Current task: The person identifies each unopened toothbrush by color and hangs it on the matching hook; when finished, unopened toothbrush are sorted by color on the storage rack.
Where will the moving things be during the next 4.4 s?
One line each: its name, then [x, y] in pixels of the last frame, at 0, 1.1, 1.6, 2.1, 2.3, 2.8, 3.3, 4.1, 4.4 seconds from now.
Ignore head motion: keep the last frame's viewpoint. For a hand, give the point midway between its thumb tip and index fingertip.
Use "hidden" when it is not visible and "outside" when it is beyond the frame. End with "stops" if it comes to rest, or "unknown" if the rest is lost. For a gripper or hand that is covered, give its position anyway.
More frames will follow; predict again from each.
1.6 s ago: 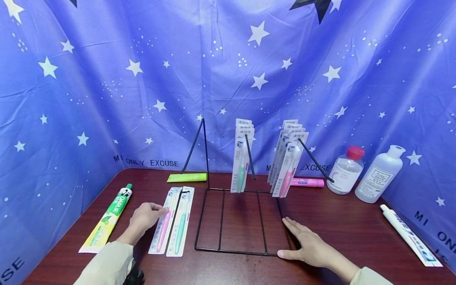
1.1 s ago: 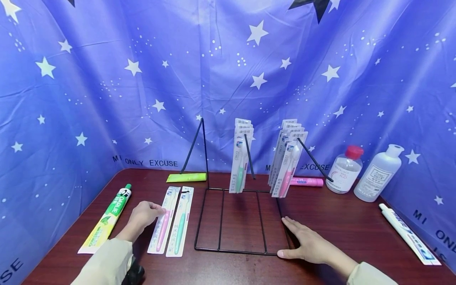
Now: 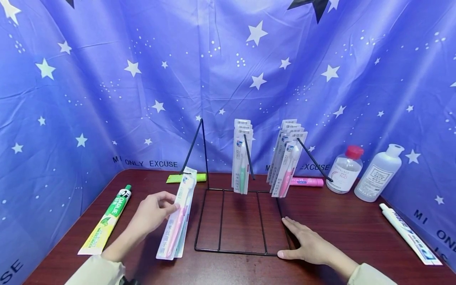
packaged pink toothbrush: [180, 213] [288, 233] [312, 217] [307, 209] [303, 202] [299, 185] [295, 174] [291, 166] [290, 167]
left hand: [180, 206] [285, 241] [309, 226] [304, 215] [301, 206] [297, 191] [294, 179] [289, 173] [283, 180]

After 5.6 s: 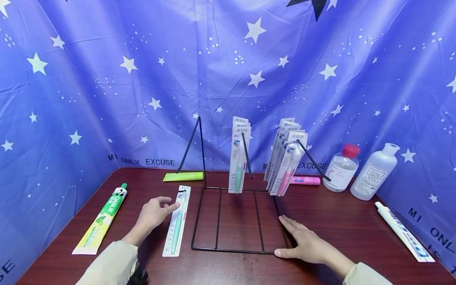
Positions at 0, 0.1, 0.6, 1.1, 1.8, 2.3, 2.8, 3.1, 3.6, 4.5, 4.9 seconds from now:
packaged green toothbrush: [177, 220] [177, 220] [177, 219] [173, 217] [180, 213] [218, 220] [246, 227] [247, 215] [245, 207] [241, 172] [241, 167]
left hand: [176, 204] [177, 208] [179, 216] [174, 210] [181, 207] [217, 220] [242, 232] [244, 222] [243, 208] [241, 173] [240, 170]

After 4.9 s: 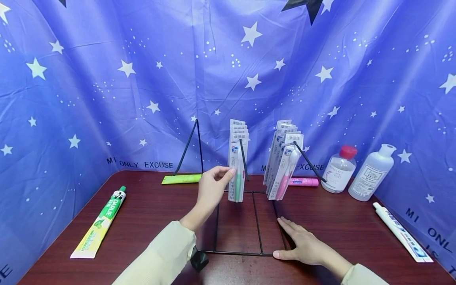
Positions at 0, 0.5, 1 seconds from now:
left hand: [238, 171] [232, 182] [225, 188]

